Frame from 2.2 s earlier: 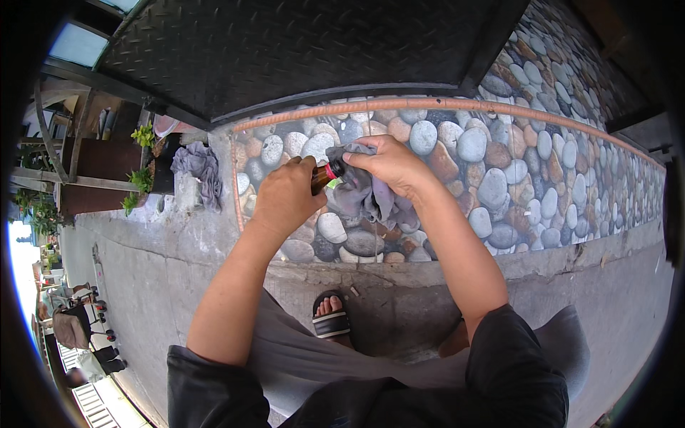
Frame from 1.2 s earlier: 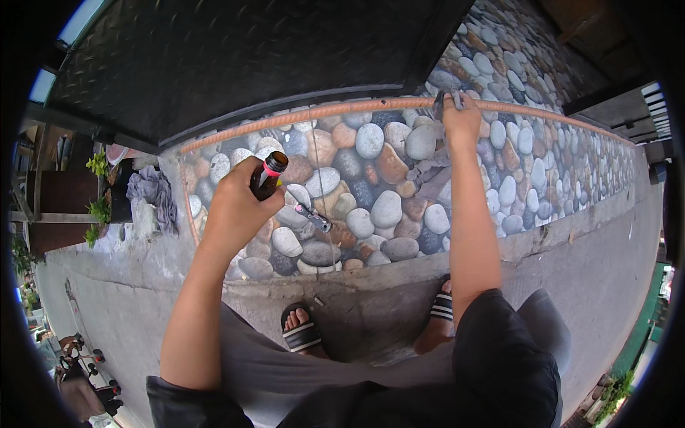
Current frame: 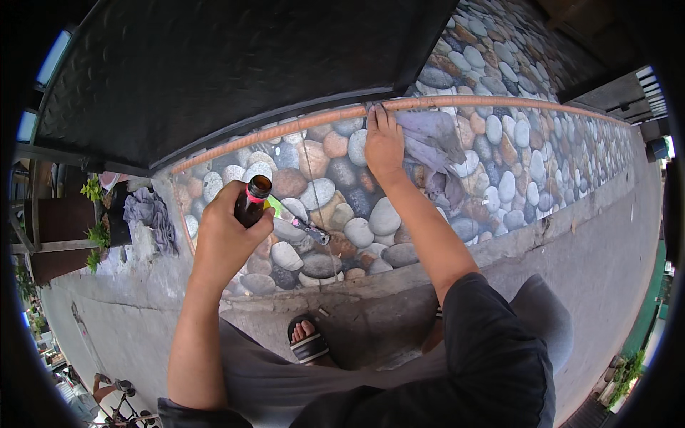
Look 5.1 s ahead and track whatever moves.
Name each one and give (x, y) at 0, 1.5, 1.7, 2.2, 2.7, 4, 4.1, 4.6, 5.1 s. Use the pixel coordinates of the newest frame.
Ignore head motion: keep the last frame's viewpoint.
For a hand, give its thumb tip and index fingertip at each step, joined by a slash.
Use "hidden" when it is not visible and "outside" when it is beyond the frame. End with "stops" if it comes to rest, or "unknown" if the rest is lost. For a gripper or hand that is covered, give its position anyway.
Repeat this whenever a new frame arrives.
brown bottle with red label: (250, 205) (276, 203) (279, 205) (265, 211) (203, 223) (156, 245) (149, 258) (113, 274) (105, 286)
yellow bottle cap: (267, 204) (300, 199) (301, 201) (288, 202) (235, 205) (171, 228) (163, 240) (118, 252) (108, 265)
gray-purple rag: (431, 148) (469, 138) (452, 146) (462, 152) (402, 144) (352, 163) (344, 156) (315, 161) (267, 176)
left hand: (267, 214)/(252, 202) (303, 211)/(286, 196) (300, 211)/(288, 198) (296, 214)/(280, 195) (246, 224)/(225, 199) (178, 239)/(160, 222) (170, 250)/(152, 233) (121, 258)/(110, 251) (113, 269)/(101, 264)
right hand: (375, 128)/(378, 108) (425, 118)/(433, 98) (402, 124)/(414, 105) (413, 127)/(419, 110) (339, 154)/(333, 135) (293, 184)/(287, 160) (287, 171)/(281, 148) (263, 189)/(255, 168) (221, 196)/(211, 179)

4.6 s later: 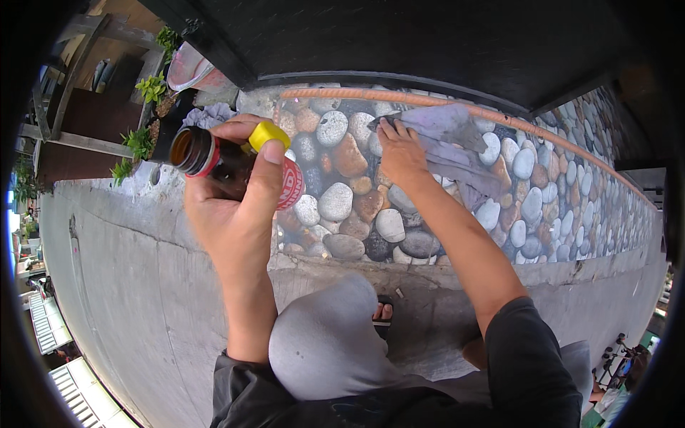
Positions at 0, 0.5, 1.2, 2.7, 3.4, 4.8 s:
brown bottle with red label: (233, 169) (186, 189) (185, 194) (197, 185) (338, 108) (548, 144)
yellow bottle cap: (269, 137) (213, 155) (209, 167) (220, 161) (371, 90) (561, 133)
gray-purple rag: (449, 144) (399, 140) (408, 129) (405, 111) (468, 188) (532, 169)
left hand: (274, 148)/(246, 130) (223, 164)/(197, 151) (218, 177)/(195, 162) (225, 168)/(206, 153) (381, 101)/(355, 80) (574, 139)/(547, 113)
right hand: (386, 151)/(381, 127) (335, 141)/(327, 119) (343, 134)/(336, 113) (364, 126)/(349, 110) (501, 150)/(500, 137) (509, 134)/(512, 125)

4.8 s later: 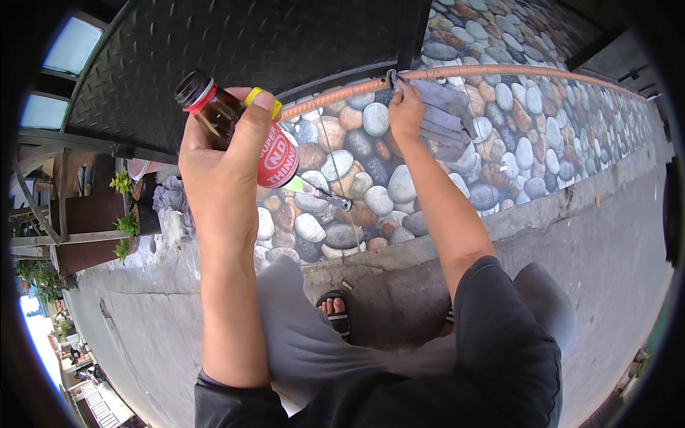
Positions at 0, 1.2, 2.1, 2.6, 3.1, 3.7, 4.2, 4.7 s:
brown bottle with red label: (238, 131) (251, 134) (265, 139) (269, 137) (300, 128) (320, 119) (324, 114) (343, 114)
yellow bottle cap: (263, 102) (281, 111) (296, 119) (297, 117) (322, 115) (341, 111) (345, 108) (365, 109)
gray-purple rag: (442, 116) (466, 111) (470, 108) (472, 112) (465, 128) (481, 117) (505, 123) (506, 121)
left hand: (260, 101)/(247, 97) (285, 113)/(268, 106) (300, 123)/(281, 109) (304, 121)/(286, 110) (323, 118)/(309, 107) (346, 115)/(330, 103) (352, 113)/(336, 100) (370, 117)/(356, 101)
right hand: (396, 94)/(398, 83) (415, 93)/(419, 72) (429, 84)/(432, 65) (429, 89)/(439, 71) (475, 73)/(488, 66) (487, 77)/(499, 69) (489, 80)/(499, 73) (474, 84)/(485, 73)

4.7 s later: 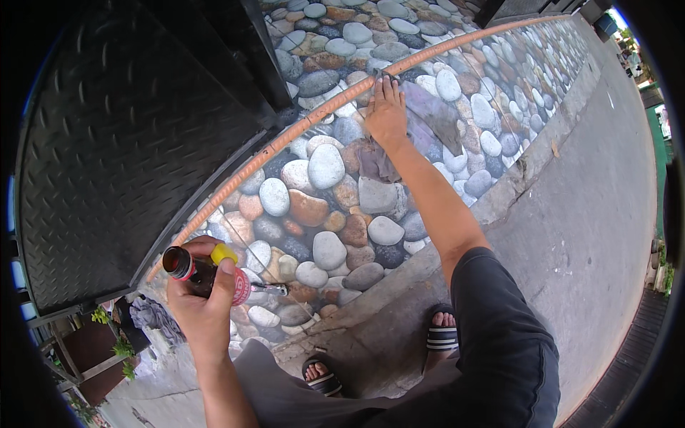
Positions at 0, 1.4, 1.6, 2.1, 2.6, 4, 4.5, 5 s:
brown bottle with red label: (205, 276) (187, 311) (183, 317) (184, 320) (189, 314) (187, 398) (221, 400) (215, 409)
yellow bottle cap: (224, 255) (203, 288) (200, 293) (200, 297) (206, 290) (193, 373) (229, 376) (220, 384)
gray-purple rag: (423, 124) (384, 116) (359, 130) (396, 117) (387, 131) (422, 113) (432, 102) (448, 99)
left hand: (232, 263)/(213, 250) (213, 298)/(191, 284) (210, 301)/(186, 288) (211, 304)/(187, 290) (217, 297)/(195, 284) (195, 381)/(174, 365) (243, 385)/(212, 365) (228, 390)/(207, 378)
right hand: (372, 99)/(381, 79) (323, 114)/(316, 93) (308, 136)/(298, 115) (330, 118)/(326, 95) (326, 121)/(336, 99) (420, 63)/(431, 54) (418, 58)/(426, 46) (419, 82)/(422, 64)

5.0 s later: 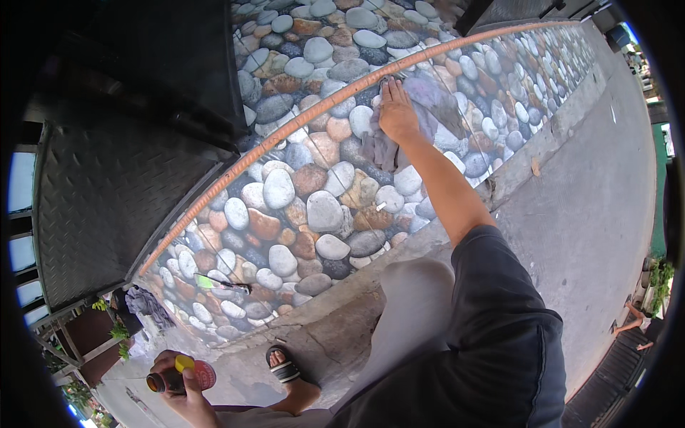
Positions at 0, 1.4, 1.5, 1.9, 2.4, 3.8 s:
brown bottle with red label: (180, 379) (206, 292) (200, 293) (161, 336) (136, 386) (198, 310)
yellow bottle cap: (184, 363) (223, 274) (215, 276) (169, 319) (138, 373) (200, 301)
gray-purple rag: (420, 113) (425, 152) (390, 146) (324, 171) (276, 210) (237, 244)
putty knife with green label: (222, 285) (222, 285) (222, 285) (222, 285) (222, 285) (239, 200)
left hand: (188, 367)/(177, 358) (230, 283)/(212, 269) (224, 285)/(206, 271) (175, 325)/(159, 316) (142, 379)/(130, 367) (205, 303)/(197, 302)
right hand: (390, 95)/(396, 75) (382, 132)/(379, 112) (353, 138)/(346, 118) (289, 176)/(281, 155) (259, 186)/(252, 171) (261, 206)/(259, 185)

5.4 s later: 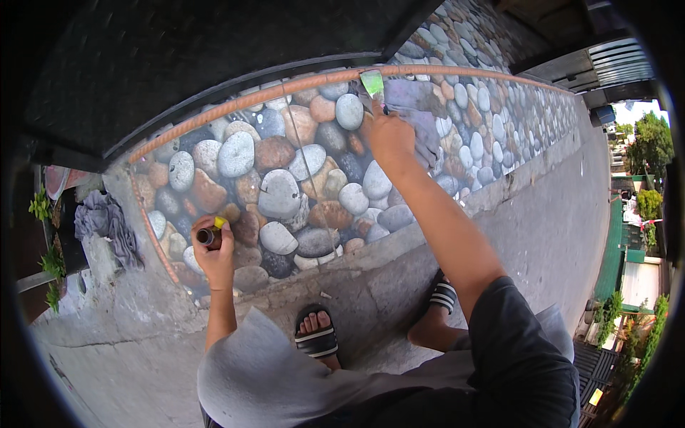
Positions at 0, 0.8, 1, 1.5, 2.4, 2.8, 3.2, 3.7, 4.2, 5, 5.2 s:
brown bottle with red label: (210, 238) (209, 238) (207, 239) (209, 238) (216, 237) stops
putty knife with green label: (377, 97) (376, 97) (373, 96) (393, 104) (291, 132) (287, 135) (284, 127) (282, 136) (277, 133) (286, 136) (283, 143)
right hand: (376, 122)/(378, 100) (374, 123)/(378, 102) (375, 121)/(377, 101) (382, 123)/(389, 106) (307, 161)/(299, 143) (303, 157)/(297, 148) (300, 153)/(294, 143) (297, 158)/(288, 143) (292, 155)/(285, 142) (303, 167)/(293, 144) (300, 166)/(292, 148)

